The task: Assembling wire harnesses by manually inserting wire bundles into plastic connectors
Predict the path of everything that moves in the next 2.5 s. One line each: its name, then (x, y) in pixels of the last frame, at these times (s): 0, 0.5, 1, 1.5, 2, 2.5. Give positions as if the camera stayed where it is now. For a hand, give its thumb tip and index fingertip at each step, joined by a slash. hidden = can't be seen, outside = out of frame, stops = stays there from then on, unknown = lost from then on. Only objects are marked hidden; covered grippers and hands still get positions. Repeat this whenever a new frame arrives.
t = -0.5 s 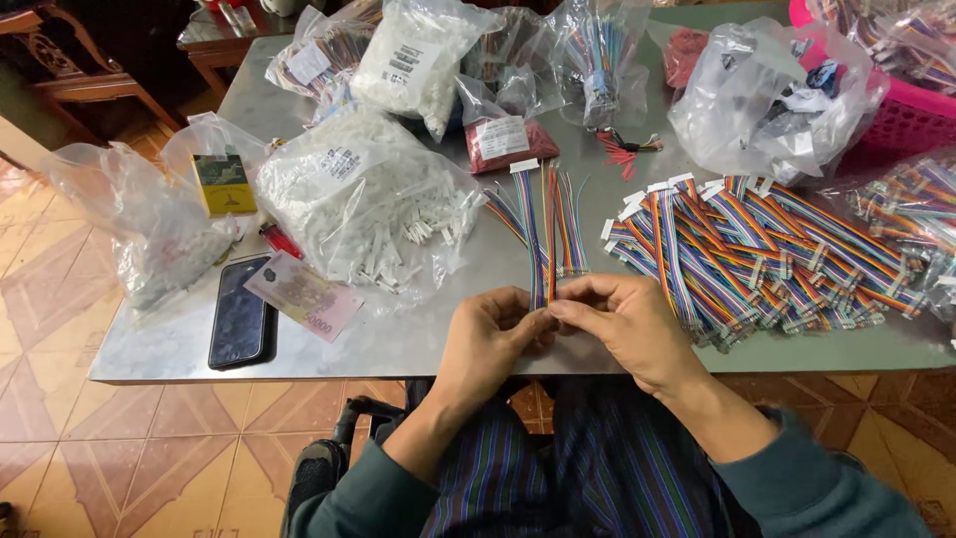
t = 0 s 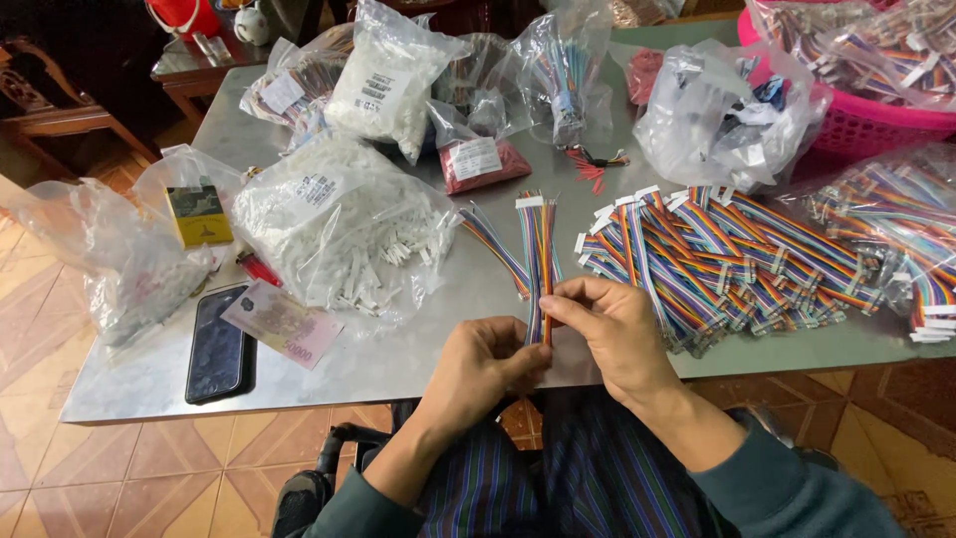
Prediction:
rainbow ribbon cable with white connectors: (538, 275) (567, 329) (563, 366) (582, 357) (587, 376) (592, 371)
left hand: (551, 355)/(546, 361) (555, 338)/(524, 313) (530, 295)/(525, 300) (516, 309)/(516, 303) (515, 293)/(521, 291) (518, 295)/(525, 291)
right hand: (541, 300)/(545, 302) (559, 280)/(561, 288) (527, 320)/(529, 321) (541, 300)/(542, 304) (538, 312)/(542, 316) (544, 307)/(544, 315)

